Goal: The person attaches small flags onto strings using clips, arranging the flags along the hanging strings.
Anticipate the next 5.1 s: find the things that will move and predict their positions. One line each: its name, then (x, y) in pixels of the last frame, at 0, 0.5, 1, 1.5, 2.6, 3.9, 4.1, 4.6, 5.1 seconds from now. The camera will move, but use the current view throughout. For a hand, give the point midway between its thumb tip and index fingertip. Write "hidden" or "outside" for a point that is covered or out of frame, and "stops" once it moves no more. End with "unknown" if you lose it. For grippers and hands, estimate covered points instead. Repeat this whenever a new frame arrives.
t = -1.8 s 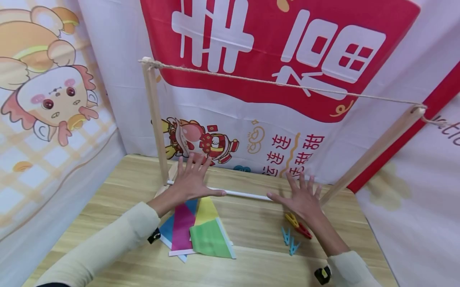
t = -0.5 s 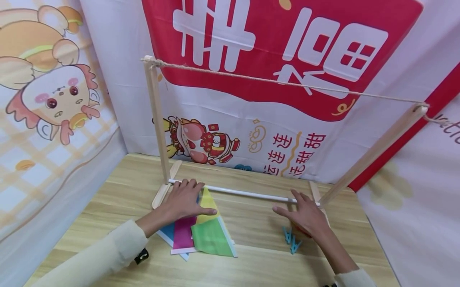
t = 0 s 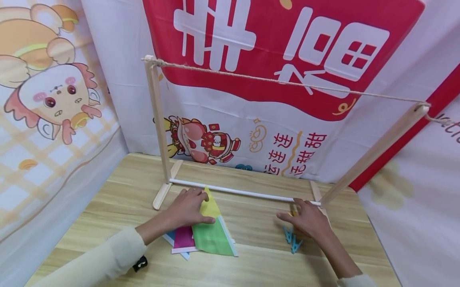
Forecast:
green triangular flag: (213, 238) (213, 238) (213, 240) (209, 239) (211, 223) (210, 194) (209, 186) (208, 174) (206, 160)
yellow clothespin: (293, 214) (293, 214) (293, 214) (292, 215) (293, 205) (284, 198) (283, 196) (283, 186) (281, 176)
left hand: (208, 211) (214, 223) (212, 227) (211, 224) (209, 210) (203, 181) (202, 174) (200, 162) (197, 148)
right hand: (282, 206) (286, 220) (286, 220) (287, 218) (285, 204) (276, 193) (277, 191) (276, 181) (273, 172)

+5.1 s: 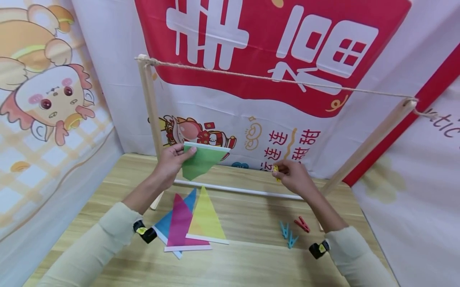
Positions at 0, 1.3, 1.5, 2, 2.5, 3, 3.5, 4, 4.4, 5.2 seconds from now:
green triangular flag: (202, 159) (198, 133) (198, 130) (197, 122) (195, 117) (194, 110) (191, 103) (188, 99) (188, 97) (187, 95)
yellow clothespin: (277, 173) (273, 149) (270, 144) (263, 132) (258, 124) (253, 116) (242, 103) (235, 92) (233, 82) (220, 55)
left hand: (193, 147) (188, 119) (187, 116) (187, 105) (184, 98) (182, 94) (178, 84) (175, 76) (174, 74) (173, 70)
right hand: (269, 169) (265, 146) (262, 142) (256, 129) (250, 121) (244, 111) (233, 98) (226, 87) (224, 74) (213, 46)

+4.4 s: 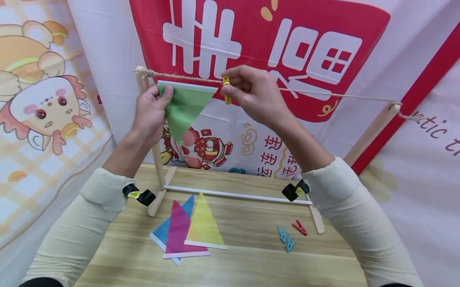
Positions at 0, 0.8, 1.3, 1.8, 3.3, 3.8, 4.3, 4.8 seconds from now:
yellow clothespin: (227, 90) (214, 65) (200, 65) (189, 68) (185, 72) stops
right hand: (218, 83) (207, 58) (194, 54) (183, 57) (177, 66) (182, 63) (200, 58) (220, 58)

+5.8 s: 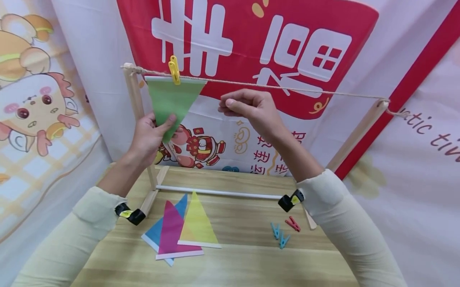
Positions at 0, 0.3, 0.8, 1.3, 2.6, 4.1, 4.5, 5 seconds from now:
left hand: (173, 114) (174, 119) (176, 126) (180, 134) (187, 167) (194, 214) (194, 226) (191, 238)
right hand: (222, 100) (228, 110) (237, 123) (248, 137) (270, 171) (283, 208) (283, 214) (282, 217)

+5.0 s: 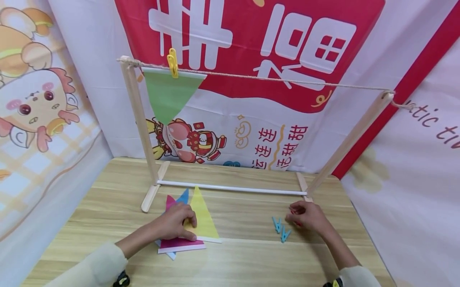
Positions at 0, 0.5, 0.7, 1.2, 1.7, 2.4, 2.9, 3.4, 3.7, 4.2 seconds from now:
yellow triangular flag: (202, 220) (202, 220) (202, 218) (202, 216) (202, 217) (201, 213) (207, 212) (206, 200) (205, 196) (207, 183)
red clothespin: (294, 213) (294, 212) (293, 212) (294, 212) (294, 212) (294, 211) (294, 208) (295, 205) (295, 201) (290, 197)
left hand: (193, 232) (193, 235) (194, 234) (192, 232) (193, 231) (197, 222) (202, 212) (202, 198) (201, 191) (201, 179)
right hand: (284, 212) (284, 213) (284, 213) (284, 213) (284, 212) (285, 211) (285, 209) (285, 204) (285, 200) (281, 196)

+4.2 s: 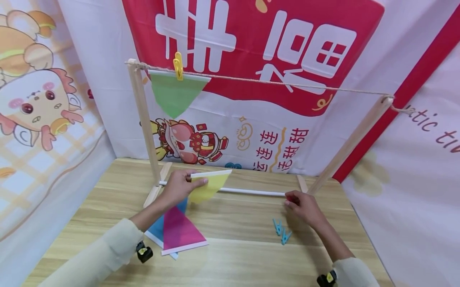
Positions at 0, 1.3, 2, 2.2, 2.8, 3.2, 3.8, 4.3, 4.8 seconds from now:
yellow triangular flag: (209, 184) (208, 161) (208, 151) (208, 150) (209, 143) (209, 140) (212, 135) (216, 129) (221, 121)
red clothespin: (291, 199) (289, 180) (287, 163) (287, 160) (283, 149) (276, 141) (271, 133) (269, 123) (270, 115)
left hand: (203, 179) (201, 152) (200, 144) (200, 141) (202, 134) (202, 131) (205, 125) (208, 117) (213, 109)
right hand: (282, 198) (279, 181) (278, 164) (278, 161) (274, 149) (269, 143) (264, 133) (261, 123) (261, 115)

